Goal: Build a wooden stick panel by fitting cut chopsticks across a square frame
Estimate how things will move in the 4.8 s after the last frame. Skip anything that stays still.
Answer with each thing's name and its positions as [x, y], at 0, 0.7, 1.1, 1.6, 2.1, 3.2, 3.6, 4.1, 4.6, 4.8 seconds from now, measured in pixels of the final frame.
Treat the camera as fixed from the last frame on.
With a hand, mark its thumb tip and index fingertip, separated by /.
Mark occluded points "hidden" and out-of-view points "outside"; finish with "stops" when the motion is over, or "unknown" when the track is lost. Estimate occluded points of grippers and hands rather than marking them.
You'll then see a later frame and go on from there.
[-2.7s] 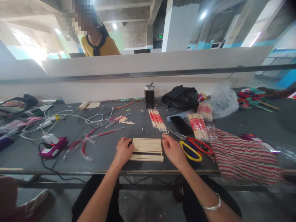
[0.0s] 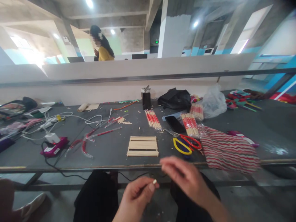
scissors with red and yellow handles: [183, 141] [190, 163] [178, 194] [178, 196] [179, 197] [179, 198] [181, 199] [182, 200] [184, 156] [184, 146]
cut wooden chopstick: [154, 183] [148, 170] [154, 181] [154, 187] [155, 189] [154, 190] [154, 193] [155, 194] [139, 168] [118, 155]
left hand: [156, 184]/[159, 191] [148, 171]/[154, 169] [159, 179]/[162, 176] [160, 185]/[166, 184] [162, 188]/[171, 188] [159, 190]/[164, 199] [161, 195]/[162, 205] [162, 194]/[164, 202] [147, 165]/[150, 166] [134, 146]/[137, 145]
right hand: [167, 165]/[161, 162] [182, 167]/[177, 148] [175, 194]/[169, 175] [174, 196]/[167, 180] [172, 196]/[165, 181] [176, 193]/[163, 178] [183, 195]/[167, 181] [180, 197]/[165, 183] [181, 156]/[179, 144] [183, 145]/[181, 137]

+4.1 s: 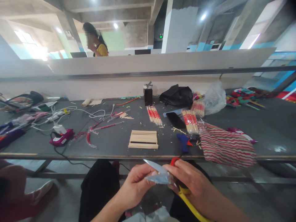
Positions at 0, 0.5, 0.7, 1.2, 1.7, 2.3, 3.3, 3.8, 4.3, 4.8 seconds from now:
scissors with red and yellow handles: [177, 184] [182, 148] [182, 140] [179, 134] stops
cut wooden chopstick: [152, 177] [139, 157] [120, 145] [136, 131] [141, 131] [144, 132] stops
left hand: [158, 176]/[160, 184] [147, 153]/[149, 156] [135, 137]/[138, 137] [144, 131]/[148, 127] [148, 133]/[149, 132] [128, 132]/[131, 134] [128, 133]/[132, 134] [128, 134]/[132, 135] [128, 134]/[133, 135] [128, 135]/[132, 137]
right hand: [175, 182]/[162, 169] [179, 148]/[177, 138] [181, 139]/[180, 132] [179, 131]/[180, 125] [155, 132]/[154, 132] [159, 131]/[156, 133] [158, 133]/[155, 133] [161, 136]/[158, 135] stops

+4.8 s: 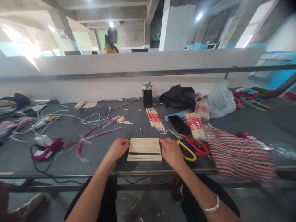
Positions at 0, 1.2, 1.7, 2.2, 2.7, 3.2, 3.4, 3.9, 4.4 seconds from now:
left hand: [126, 144]/[132, 146] [127, 144]/[132, 146] [127, 144]/[133, 142] [127, 143]/[133, 142] [127, 143]/[131, 139] [127, 144]/[132, 140] [127, 143]/[132, 141] [126, 145]/[132, 144] [126, 147]/[132, 145]

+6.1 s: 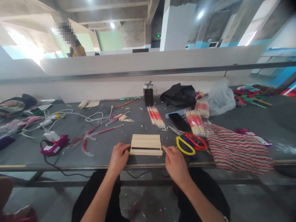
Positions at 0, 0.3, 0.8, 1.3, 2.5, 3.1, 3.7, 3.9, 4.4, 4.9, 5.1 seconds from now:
scissors with red and yellow handles: [186, 140] [186, 140] [186, 140] [186, 140] [186, 140] [186, 140] [186, 141] [187, 140] [183, 197] [182, 203] [183, 205]
cut wooden chopstick: [146, 150] [146, 149] [146, 149] [146, 147] [146, 146] [159, 205] [158, 183] [155, 177] [156, 173] [159, 195] [158, 198]
left hand: [125, 150]/[131, 146] [126, 150]/[132, 147] [126, 151]/[133, 146] [125, 150]/[132, 147] [126, 149]/[131, 145] [159, 209]/[164, 205] [163, 187]/[166, 184] [158, 179]/[161, 177] [160, 178]/[165, 174] [167, 197]/[173, 194] [169, 202]/[175, 197]
right hand: [169, 154]/[162, 146] [168, 154]/[161, 147] [168, 155]/[161, 147] [168, 154]/[161, 147] [166, 152]/[160, 144] [168, 205]/[169, 215] [187, 145]/[186, 136] [190, 142]/[186, 133] [178, 198]/[171, 174] [178, 208]/[170, 186] [177, 212]/[171, 187]

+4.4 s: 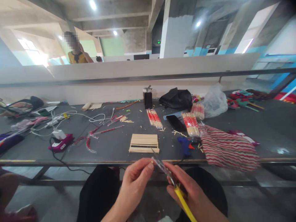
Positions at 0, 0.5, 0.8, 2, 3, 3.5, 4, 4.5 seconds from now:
scissors with red and yellow handles: [174, 183] [173, 188] [173, 188] [187, 153] [180, 139] stops
cut wooden chopstick: [152, 162] [152, 178] [152, 180] [153, 171] [144, 150] [143, 148] [144, 145] [144, 145]
left hand: [154, 164]/[159, 164] [158, 177]/[164, 177] [159, 180]/[166, 179] [152, 173]/[156, 173] [152, 152]/[154, 151] [149, 149]/[149, 150] [126, 144]/[128, 146] [126, 147]/[131, 147]
right hand: [170, 184]/[164, 165] [170, 193]/[164, 174] [169, 195]/[164, 174] [182, 152]/[183, 141] [177, 136]/[180, 132] [159, 148]/[157, 149] [160, 145]/[158, 148] [158, 145]/[156, 147]

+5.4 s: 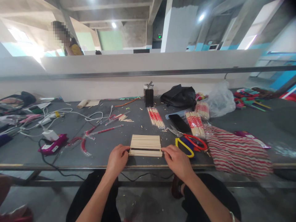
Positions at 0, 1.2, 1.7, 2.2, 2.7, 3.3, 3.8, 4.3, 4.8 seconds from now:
right hand: [167, 151]/[161, 150] [169, 155]/[163, 153] stops

